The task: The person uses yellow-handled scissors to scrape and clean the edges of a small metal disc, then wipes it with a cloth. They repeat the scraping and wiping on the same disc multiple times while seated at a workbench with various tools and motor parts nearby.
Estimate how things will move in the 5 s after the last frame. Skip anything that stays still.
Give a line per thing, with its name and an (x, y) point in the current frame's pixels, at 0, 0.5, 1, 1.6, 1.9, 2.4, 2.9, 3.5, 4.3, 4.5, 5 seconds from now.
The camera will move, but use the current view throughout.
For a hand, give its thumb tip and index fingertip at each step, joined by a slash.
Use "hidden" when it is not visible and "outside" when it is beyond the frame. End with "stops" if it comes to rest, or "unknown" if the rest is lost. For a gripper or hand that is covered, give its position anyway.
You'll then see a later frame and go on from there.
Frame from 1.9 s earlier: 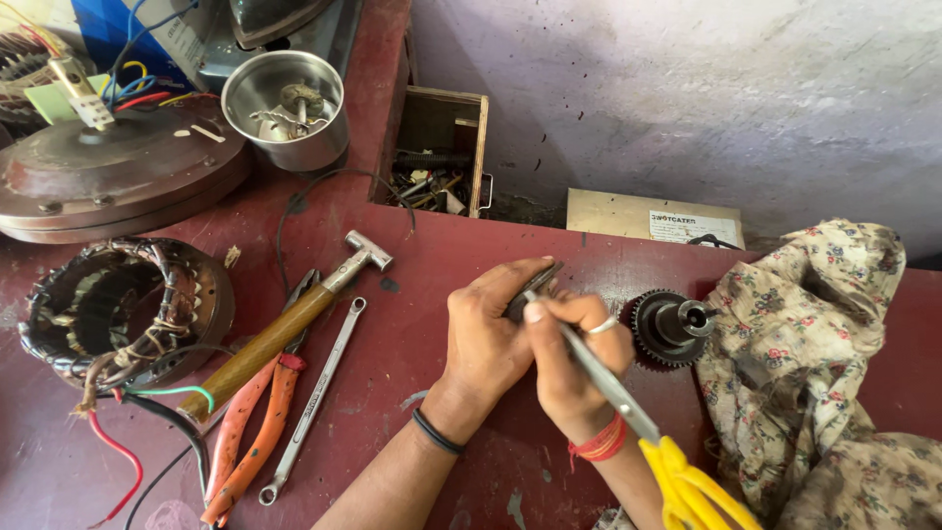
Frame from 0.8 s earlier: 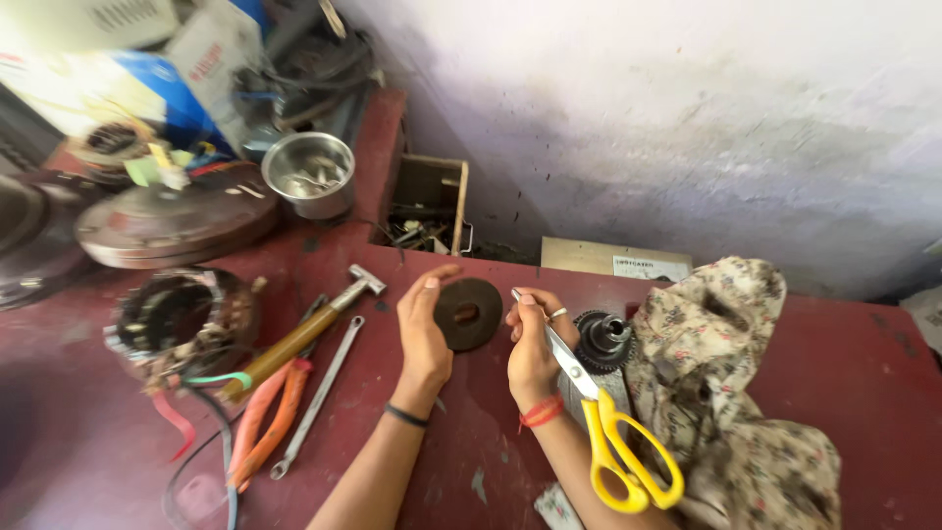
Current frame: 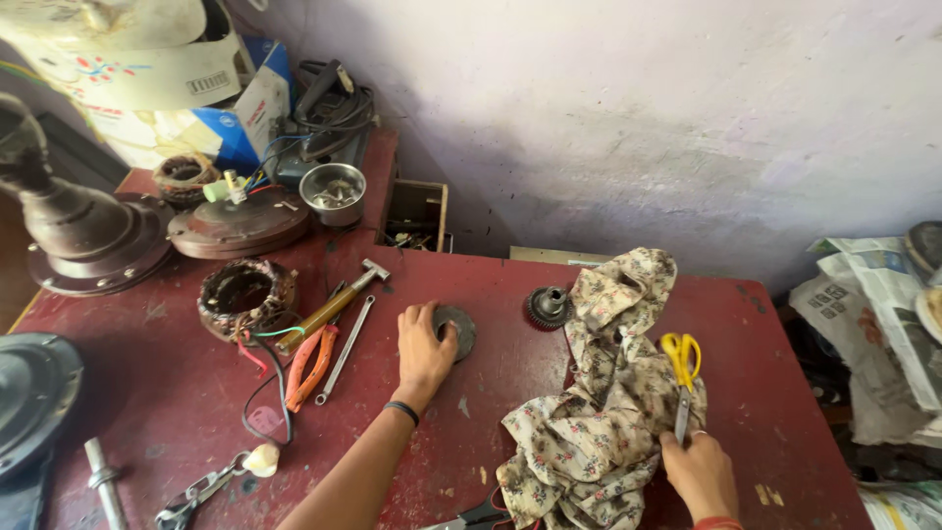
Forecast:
small dark metal disc: (450, 333) (455, 335) (455, 335) (455, 335) (455, 335) (455, 335) (455, 335) (449, 320) (468, 386) (465, 356) (469, 356)
yellow-handled scissors: (684, 386) (624, 346) stops
floral cloth: (603, 397) (605, 404) (581, 387) (557, 352) (554, 356) (563, 366) (547, 382) (566, 364) (556, 359) (556, 354) (570, 367)
left hand: (449, 324)/(437, 302) (445, 319)/(503, 315) (465, 347)/(552, 384) (471, 326)/(521, 334) (491, 328)/(535, 351) (538, 395)/(531, 355) (416, 325)/(492, 324) (460, 325)/(418, 287) (471, 374)/(444, 319) (474, 357)/(470, 328) (469, 363)/(471, 353)
right hand: (669, 436)/(681, 448) (629, 393)/(629, 394) (599, 346)/(593, 348) (536, 352)/(540, 350) (552, 334)/(554, 323) (524, 376)/(508, 382) (446, 431)/(440, 421) (557, 353)/(562, 350) (553, 346)/(550, 341) (577, 346)/(576, 336) (463, 359)/(472, 349)

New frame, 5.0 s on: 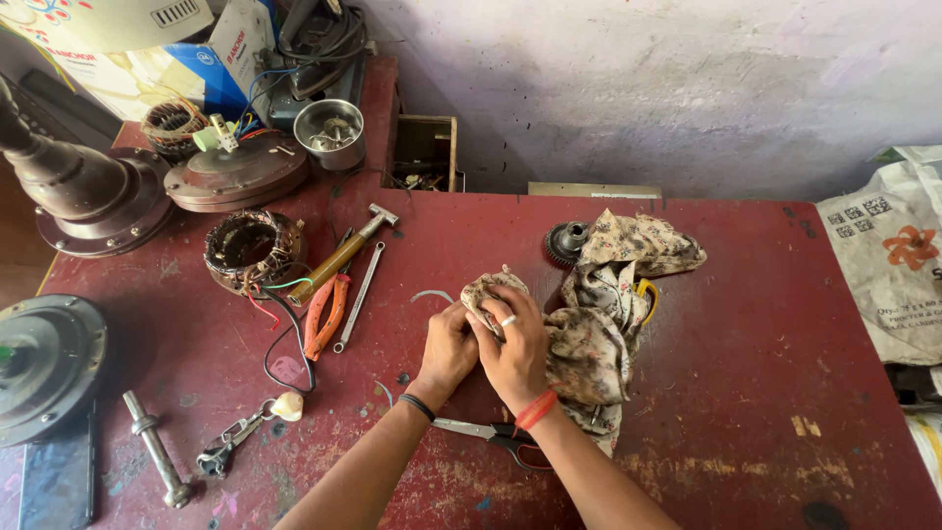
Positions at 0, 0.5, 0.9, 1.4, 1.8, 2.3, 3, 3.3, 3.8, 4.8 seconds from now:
small dark metal disc: (481, 308) (485, 308) (481, 306) (484, 311) (487, 318) (485, 326) (478, 335) (486, 317) (481, 318) (479, 324)
left hand: (484, 319)/(486, 310) (488, 315)/(492, 294) (485, 311)/(487, 292) (486, 319)/(490, 297) (486, 327)/(484, 300) (488, 324)/(490, 305) (482, 334)/(494, 312) (482, 326)/(489, 308) (487, 331)/(483, 316) (482, 338)/(481, 318)
right hand: (477, 315)/(486, 304) (518, 286)/(510, 303) (507, 290)/(503, 302) (511, 274)/(507, 295) (506, 298)/(501, 299) (511, 310)/(519, 316) (504, 312)/(509, 320) (557, 283)/(547, 285) (615, 268)/(614, 253) (521, 327)/(516, 324)

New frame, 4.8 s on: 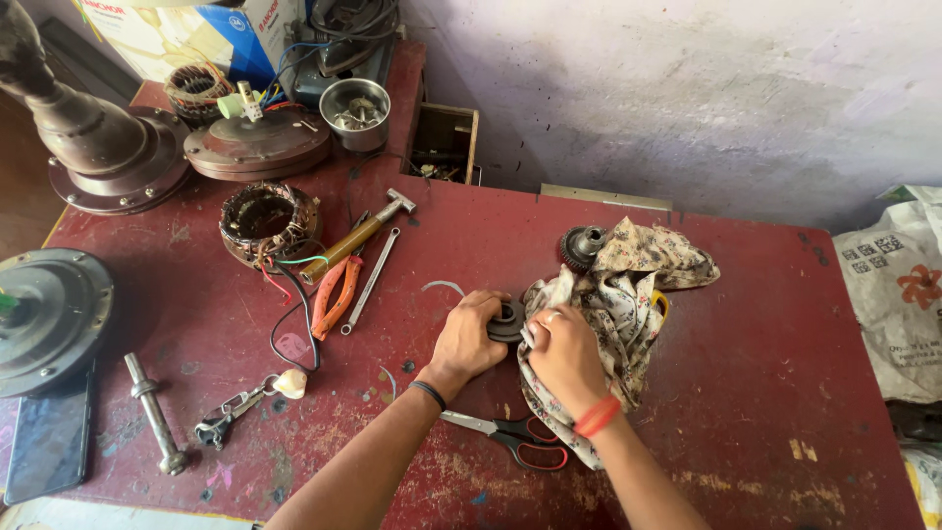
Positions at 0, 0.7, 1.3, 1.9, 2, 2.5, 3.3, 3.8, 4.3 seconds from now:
small dark metal disc: (505, 321) (490, 304) (492, 306) (485, 303) (483, 303) (487, 305) (495, 303) stops
yellow-handled scissors: (659, 305) (659, 305) (659, 305) (680, 340) (706, 343) (921, 375) (634, 306) (618, 300) (613, 284)
floral cloth: (606, 324) (620, 344) (590, 338) (613, 358) (627, 365) (663, 364) stops
left hand: (497, 335)/(498, 315) (499, 308)/(485, 308) (489, 314)/(488, 305) (497, 303)/(477, 308) (496, 302)/(476, 310) (499, 306)/(487, 296) (507, 309)/(504, 276) stops
right hand: (537, 328)/(533, 324) (695, 409)/(684, 407) (628, 396)/(650, 391) (693, 400)/(674, 395) (728, 401)/(708, 396) (906, 365)/(866, 362) (551, 294)/(553, 290) (536, 289)/(541, 291) (533, 282)/(526, 297)

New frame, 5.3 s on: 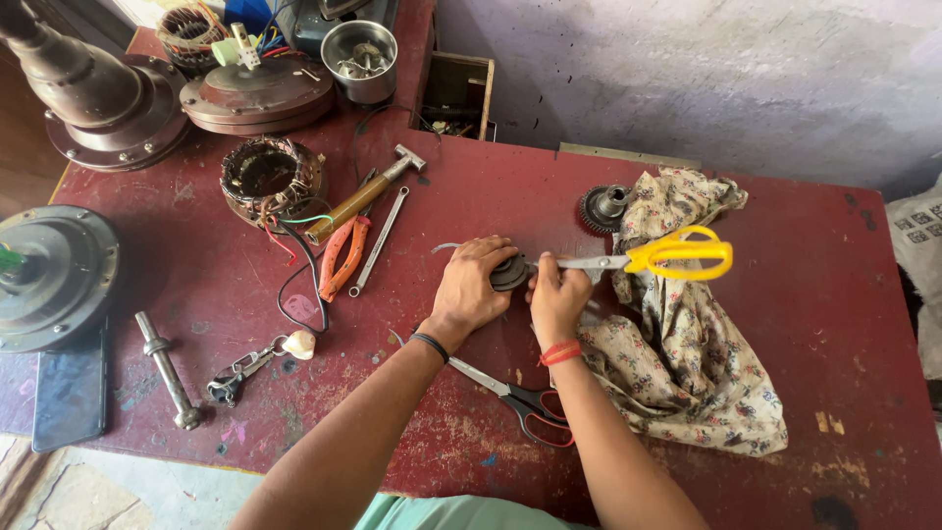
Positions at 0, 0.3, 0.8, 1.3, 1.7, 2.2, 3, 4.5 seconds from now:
small dark metal disc: (509, 272) (507, 273) (506, 272) (507, 273) (507, 273) (508, 271) (498, 271) (492, 265)
yellow-handled scissors: (633, 261) (634, 284) (633, 290) (632, 289) (629, 287) (619, 269) (618, 273) (614, 238)
left hand: (502, 286)/(511, 249) (503, 285)/(511, 250) (505, 286)/(511, 250) (503, 289)/(511, 251) (504, 285)/(510, 250) (513, 280)/(508, 243) (496, 303)/(498, 231) (494, 297)/(493, 227)
right hand: (545, 253)/(535, 267) (543, 267)/(535, 278) (543, 269)/(529, 296) (544, 267)/(532, 285) (541, 273)/(530, 300) (536, 270)/(531, 300) (530, 270)/(531, 274) (529, 245)/(528, 258)

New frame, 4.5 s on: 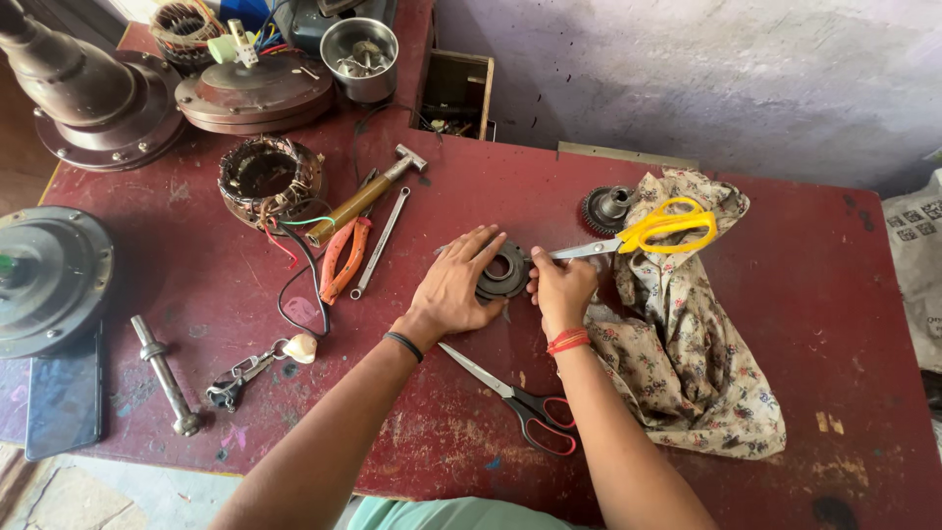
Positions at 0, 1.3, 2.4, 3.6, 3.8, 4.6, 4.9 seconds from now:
yellow-handled scissors: (624, 243) (618, 265) (471, 411) stops
floral cloth: (681, 331) (681, 331) (670, 320) (650, 318) (650, 320) (649, 313) (651, 322)
left hand: (502, 303)/(502, 231) (505, 302)/(503, 263) (507, 310)/(502, 266) (504, 308)/(503, 255) stops
right hand: (537, 249)/(536, 262) (539, 303)/(541, 323) (563, 285)/(566, 278) (527, 290)/(530, 291) (525, 296)/(528, 295) (533, 277)/(534, 282) (522, 303)/(523, 304)

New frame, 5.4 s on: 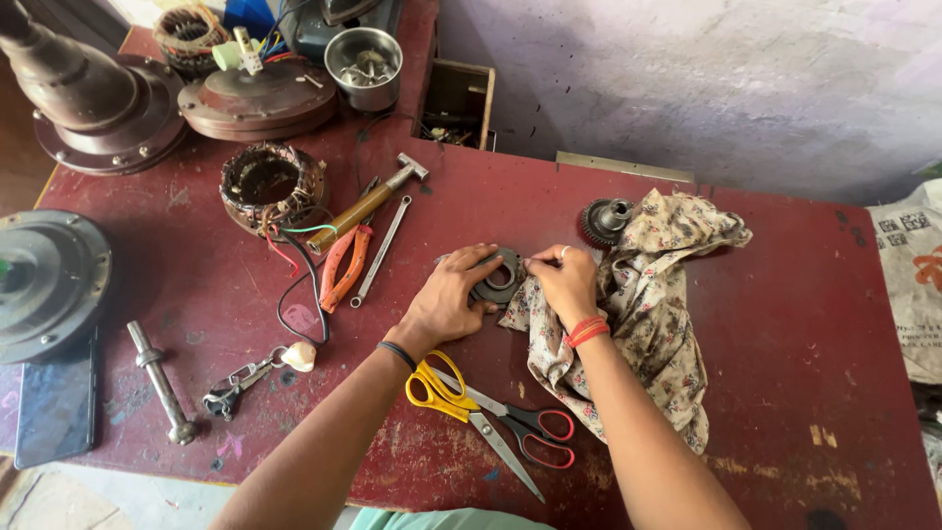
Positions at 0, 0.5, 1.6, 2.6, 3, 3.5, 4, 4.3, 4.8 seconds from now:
small dark metal disc: (497, 275) (508, 276) (522, 275) (538, 290) stops
floral cloth: (645, 317) (648, 326) (652, 325) (614, 320) (622, 322) (616, 322) (614, 319) (618, 304) (634, 288)
left hand: (489, 312)/(501, 258) (493, 313)/(501, 258) (495, 307)/(501, 263) (506, 313)/(491, 239) (515, 325)/(480, 235) (507, 337)/(532, 278) (515, 359)/(553, 252) (553, 332)/(572, 267) (527, 370)/(530, 365)
right hand: (529, 263)/(533, 260) (525, 307)/(527, 305) (516, 310)/(518, 307) (510, 321)/(507, 326) (551, 299)/(547, 303) (516, 303)/(511, 323) (511, 335)/(513, 362) (602, 277)/(575, 299) (587, 272)/(575, 300)

